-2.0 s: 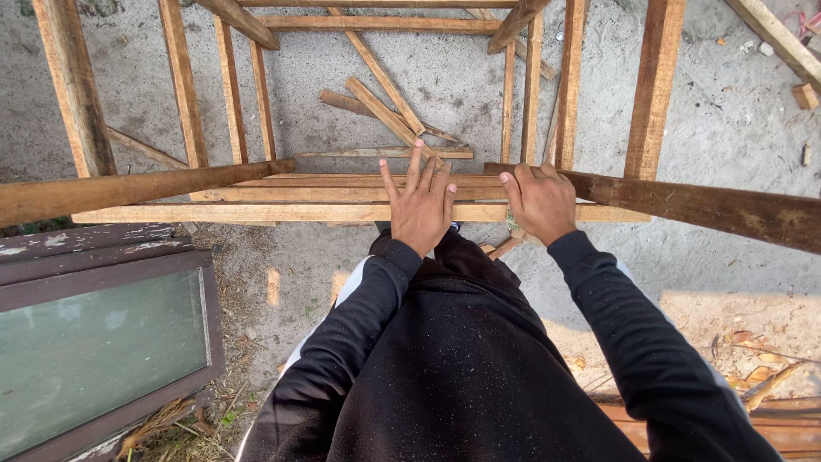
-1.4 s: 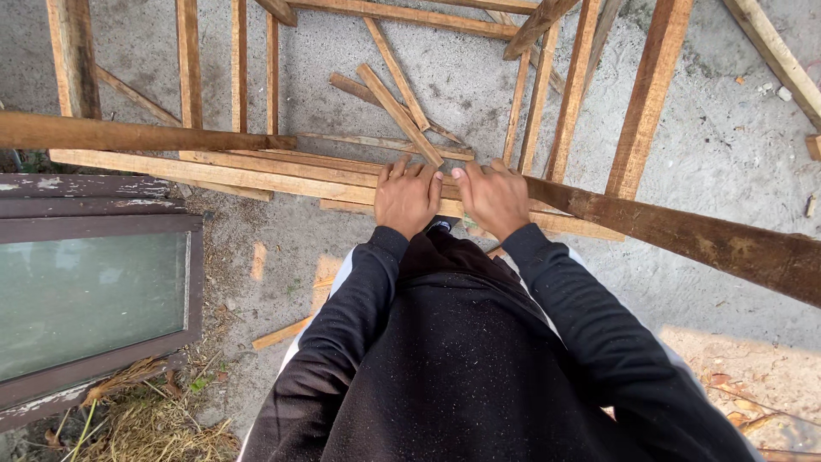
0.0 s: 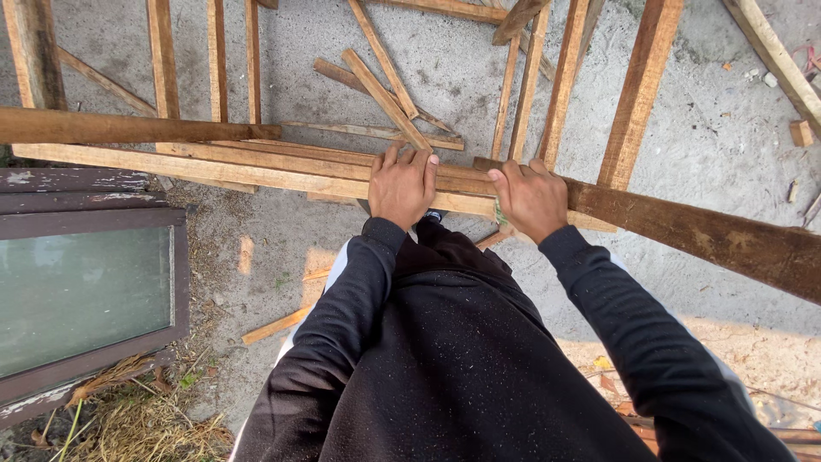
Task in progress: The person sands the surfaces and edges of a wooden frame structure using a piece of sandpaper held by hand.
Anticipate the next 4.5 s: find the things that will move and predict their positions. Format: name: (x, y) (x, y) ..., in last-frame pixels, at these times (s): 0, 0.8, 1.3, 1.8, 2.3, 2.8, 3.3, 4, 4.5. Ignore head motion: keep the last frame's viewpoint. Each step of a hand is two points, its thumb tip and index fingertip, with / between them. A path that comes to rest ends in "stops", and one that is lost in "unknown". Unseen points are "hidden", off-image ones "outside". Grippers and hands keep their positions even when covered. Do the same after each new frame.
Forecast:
folded piece of sandpaper: (502, 214) (492, 213) (521, 230) (525, 225) (501, 227) (520, 228) (551, 222) (544, 222) (519, 203)
left hand: (433, 158)/(425, 159) (413, 160)/(404, 162) (423, 163)/(418, 160) (446, 161)/(434, 157) (475, 172)/(469, 136) (472, 172)/(465, 144) (471, 166)/(465, 157) (467, 162)/(460, 156) (460, 162)/(452, 158)
right hand: (490, 168)/(503, 175) (482, 169)/(495, 178) (504, 182)/(520, 190) (506, 173)/(519, 175) (487, 173)/(498, 176) (506, 170)/(516, 173) (529, 169)/(545, 177) (508, 179)/(527, 178) (503, 202)/(520, 191)

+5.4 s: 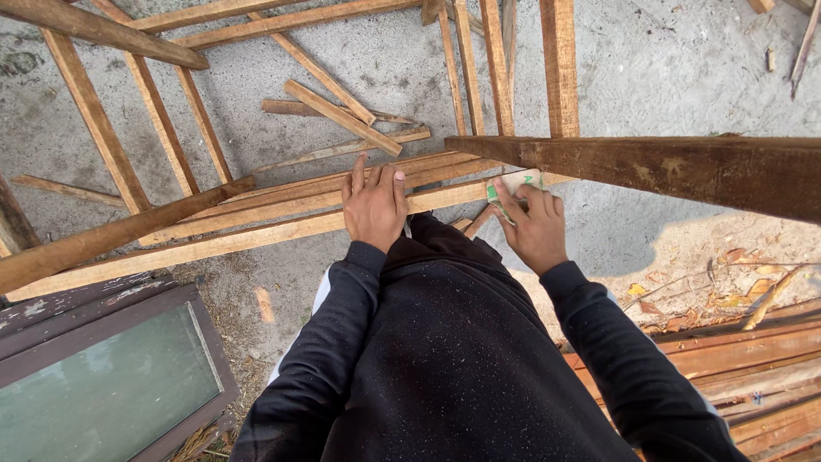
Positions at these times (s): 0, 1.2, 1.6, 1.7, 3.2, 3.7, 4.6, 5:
folded piece of sandpaper: (513, 185) (497, 176) (453, 181) (467, 176) (409, 209) (403, 192) (375, 180) (388, 174)
left hand: (399, 174)/(394, 168) (400, 172)/(394, 168) (399, 173)/(395, 173) (398, 173)/(396, 173) (375, 196)/(372, 173) (364, 193)/(361, 172) (330, 196)/(326, 170) (325, 194)/(328, 170)
right hand: (496, 211)/(495, 180) (487, 176)/(495, 166) (445, 184)/(463, 192) (455, 178)/(476, 188) (389, 215)/(400, 167) (379, 193)/(404, 156) (348, 213)/(346, 180) (358, 213)/(354, 176)

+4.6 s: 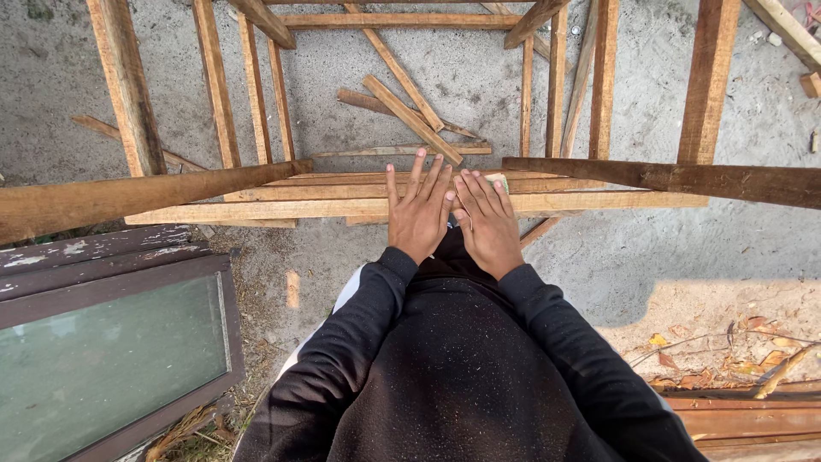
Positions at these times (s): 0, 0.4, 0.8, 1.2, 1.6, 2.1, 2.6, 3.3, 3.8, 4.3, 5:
folded piece of sandpaper: (495, 185) (510, 181) (506, 189) (516, 182) (481, 192) (502, 188) (460, 196) (443, 189) (375, 185) (357, 193) (326, 182)
left hand: (451, 192)/(446, 166) (452, 189)/(452, 166) (447, 196)/(434, 164) (426, 196)/(412, 166) (407, 199)/(399, 167) (396, 197)/(393, 165) (390, 199)/(388, 167) (379, 196)/(377, 166) (326, 204)/(322, 172) (319, 208)/(314, 173) (300, 216)/(288, 179)
right hand: (461, 211)/(463, 179) (471, 213)/(474, 177) (463, 217)/(465, 178) (473, 210)/(482, 170) (471, 211)/(477, 173) (479, 203)/(486, 181) (460, 190)/(465, 180) (421, 199)/(422, 176) (370, 195)/(369, 186) (361, 195)/(361, 190) (322, 198)/(318, 183)

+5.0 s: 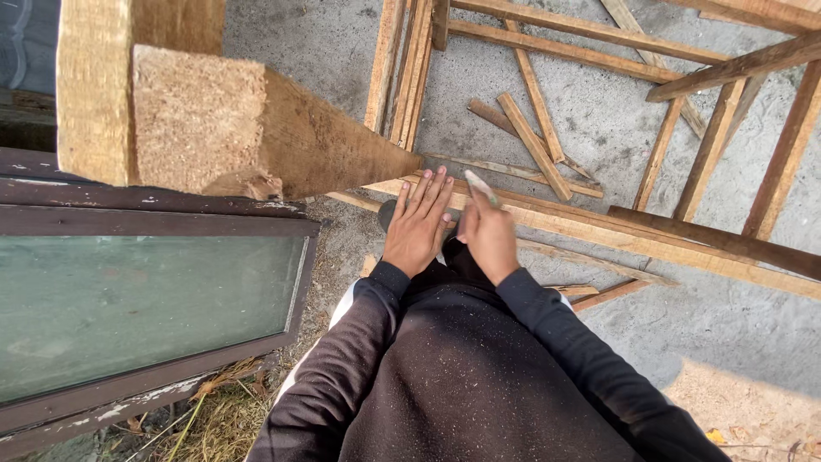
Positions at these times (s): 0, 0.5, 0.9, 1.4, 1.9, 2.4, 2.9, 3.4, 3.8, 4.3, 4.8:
left hand: (449, 215)/(449, 177) (424, 220)/(422, 193) (373, 214)/(381, 183) (368, 209)/(377, 180) (372, 213)/(380, 180) (372, 219)/(384, 179) (363, 219)/(378, 180) (374, 230)/(375, 180) (376, 232)/(380, 182) (357, 216)/(360, 172) (330, 195)/(345, 159)
right hand: (470, 203)/(468, 186) (437, 204)/(439, 212) (427, 212)/(425, 192) (450, 212)/(451, 203) (451, 228)/(461, 208) (428, 201)/(429, 196) (454, 235)/(449, 213) (437, 235)/(445, 210) (424, 227)/(428, 202) (385, 198)/(386, 168) (382, 190)/(387, 182)

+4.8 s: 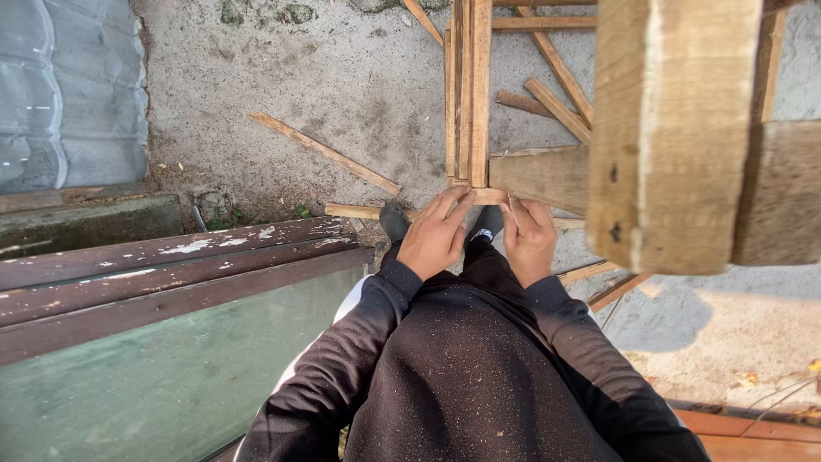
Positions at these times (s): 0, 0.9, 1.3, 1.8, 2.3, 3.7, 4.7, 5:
folded piece of sandpaper: hidden hidden (475, 213) hidden hidden (614, 296) (647, 275) (655, 256)
left hand: (460, 227)/(471, 190) (459, 209)/(474, 191) (466, 209)/(488, 180) (512, 302)/(524, 290) (629, 351)/(664, 320) (631, 261)/(655, 226) (630, 239)/(670, 215) (622, 233)/(666, 216)
right hand: (503, 209)/(508, 199) (493, 211)/(493, 196) (474, 222)/(475, 209) (510, 318)/(516, 311) (585, 365)/(599, 359) (617, 291)/(610, 292) (639, 269)/(650, 268) (648, 234)/(651, 230)

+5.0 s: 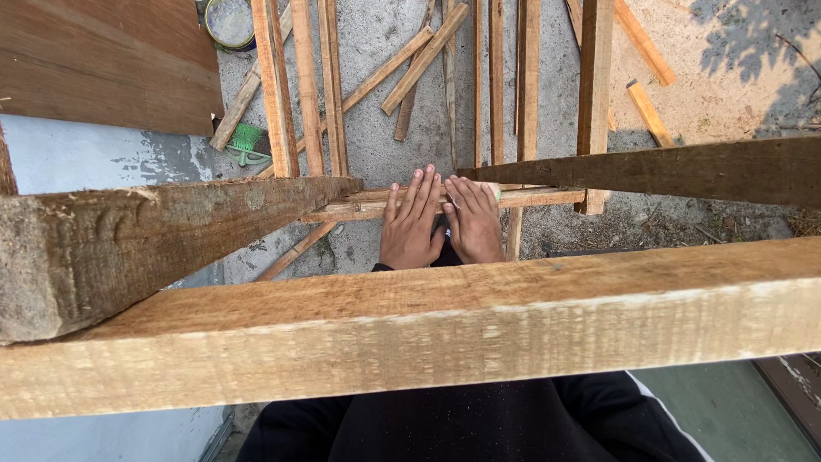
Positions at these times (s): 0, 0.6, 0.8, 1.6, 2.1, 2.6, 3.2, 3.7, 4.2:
folded piece of sandpaper: (485, 191) (506, 194) (496, 197) (508, 197) (531, 192) (497, 194) (487, 198) (459, 194) (470, 192)
right hand: (453, 205)/(455, 181) (485, 216)/(481, 190) (472, 214)/(479, 191) (503, 198)/(505, 193) (515, 219)/(522, 190) (496, 220)/(488, 190) (477, 229)/(471, 197) (460, 228)/(442, 198) (467, 220)/(456, 191)

